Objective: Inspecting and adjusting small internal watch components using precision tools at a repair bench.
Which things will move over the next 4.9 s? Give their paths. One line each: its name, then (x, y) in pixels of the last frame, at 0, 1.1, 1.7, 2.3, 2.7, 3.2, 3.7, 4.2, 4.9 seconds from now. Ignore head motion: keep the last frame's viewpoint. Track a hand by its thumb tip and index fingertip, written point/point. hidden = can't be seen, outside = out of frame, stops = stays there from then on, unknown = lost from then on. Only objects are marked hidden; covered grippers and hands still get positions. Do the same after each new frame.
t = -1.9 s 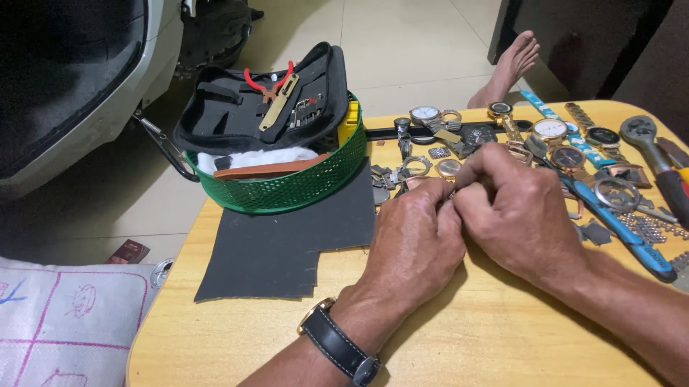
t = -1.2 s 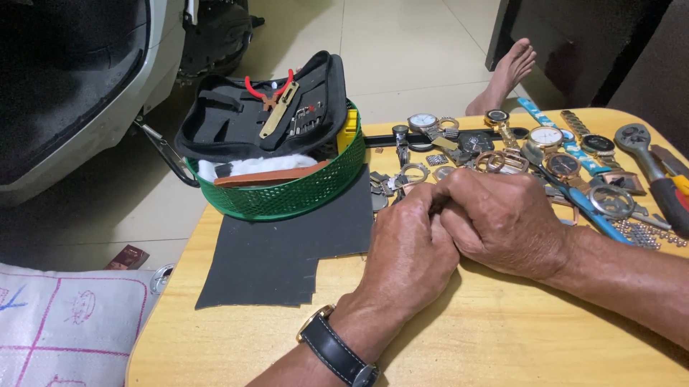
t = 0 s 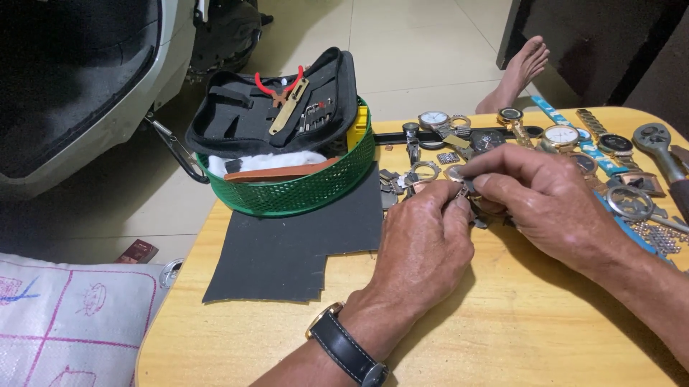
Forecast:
left hand: (460, 207)/(473, 206) (463, 207)/(473, 222) (461, 207)/(469, 225) (463, 208)/(468, 229) (465, 210)/(471, 228) (462, 208)/(470, 225) (462, 208)/(469, 225) (467, 210)/(474, 225) (462, 208)/(470, 221)
right hand: (485, 184)/(467, 177) (488, 186)/(477, 178) (486, 190)/(478, 178) (488, 191)/(476, 185) (484, 186)/(475, 182) (490, 191)/(477, 186) (489, 190)/(478, 186) (484, 181)/(475, 179) (488, 190)/(476, 189)

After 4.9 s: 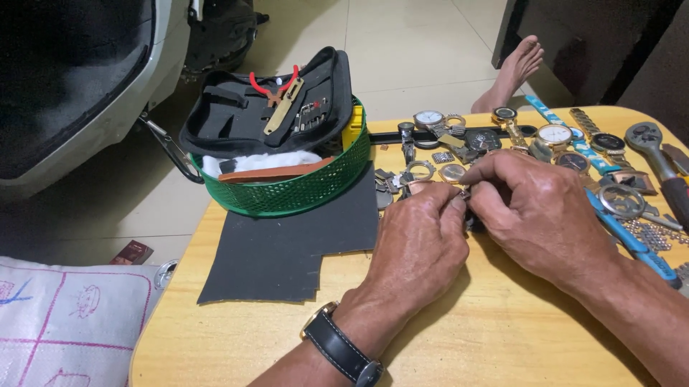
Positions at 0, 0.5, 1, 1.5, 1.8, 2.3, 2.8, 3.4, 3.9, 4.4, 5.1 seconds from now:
right hand: (484, 187)/(472, 186) (480, 188)/(470, 186) (478, 180)/(469, 173) (479, 180)/(469, 173) (477, 177)/(467, 169) (477, 182)/(469, 173) (483, 188)/(471, 180) (481, 184)/(472, 175) (482, 189)/(470, 181) (482, 190)/(472, 183) (483, 182)/(476, 172)

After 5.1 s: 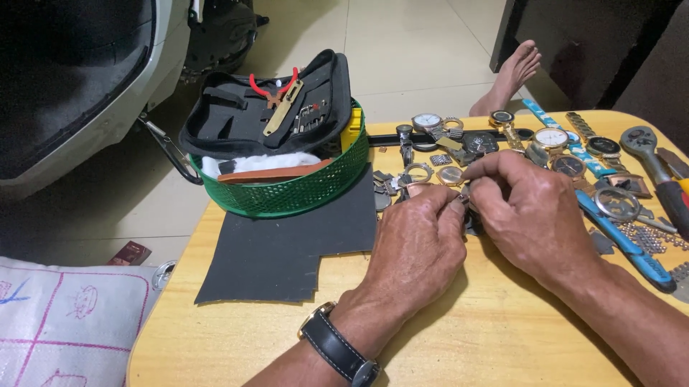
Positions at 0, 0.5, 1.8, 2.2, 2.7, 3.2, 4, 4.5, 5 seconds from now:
left hand: (455, 208)/(459, 229) (457, 207)/(461, 223) (457, 208)/(464, 224) (459, 213)/(463, 227) (458, 209)/(468, 223) (454, 204)/(465, 217) stops
right hand: (481, 183)/(474, 173) (492, 181)/(482, 171) (486, 191)/(476, 183) (479, 200)/(467, 193) (480, 192)/(469, 184) (484, 186)/(475, 176) stops

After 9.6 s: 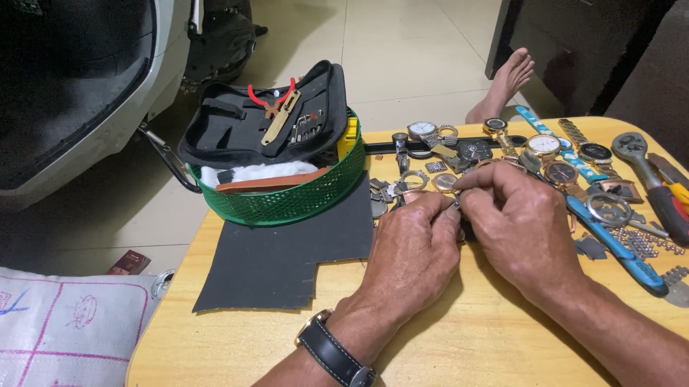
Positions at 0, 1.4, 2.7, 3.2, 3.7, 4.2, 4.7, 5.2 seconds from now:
left hand: (454, 216)/(461, 231) (451, 220)/(462, 212) (453, 211)/(463, 206) (454, 223)/(464, 214) (456, 228)/(467, 224) (455, 225)/(465, 221) stops
right hand: (473, 195)/(463, 187) (479, 196)/(470, 182) (480, 194)/(479, 183) (473, 203)/(471, 185) (477, 201)/(477, 188) (476, 198)/(477, 180) (474, 200)/(477, 185) (473, 200)/(477, 189)

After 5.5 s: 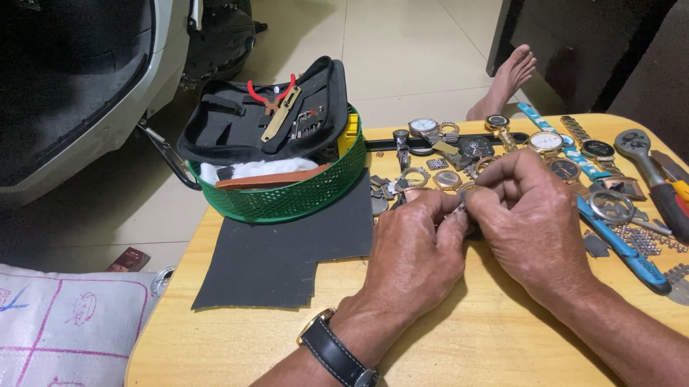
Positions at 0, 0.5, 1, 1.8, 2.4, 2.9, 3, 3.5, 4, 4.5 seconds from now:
small metal watch case: (458, 210) (464, 202) (449, 208) (452, 211) (448, 207) (441, 194) (444, 191) (452, 197) (447, 207) (452, 203)
small gray sandpaper piece: (464, 198) (476, 184) (469, 199) hidden hidden hidden hidden (464, 190) (452, 203) (457, 200)
left hand: (460, 223)/(467, 219) (460, 211)/(468, 207) (457, 216)/(444, 184) (460, 219)/(448, 188) (442, 221)/(444, 197) (439, 202)/(448, 182) (439, 201)/(436, 171) (451, 213)/(440, 175) (447, 222)/(440, 164) (446, 222)/(432, 160)
right hand: (479, 196)/(484, 186) (493, 182)/(489, 169) (483, 200)/(486, 172) (486, 203)/(491, 181) (467, 203)/(465, 195) (459, 207)/(457, 198) (463, 206)/(461, 177) (479, 187)/(481, 169) (471, 202)/(465, 178) (479, 201)/(473, 177)

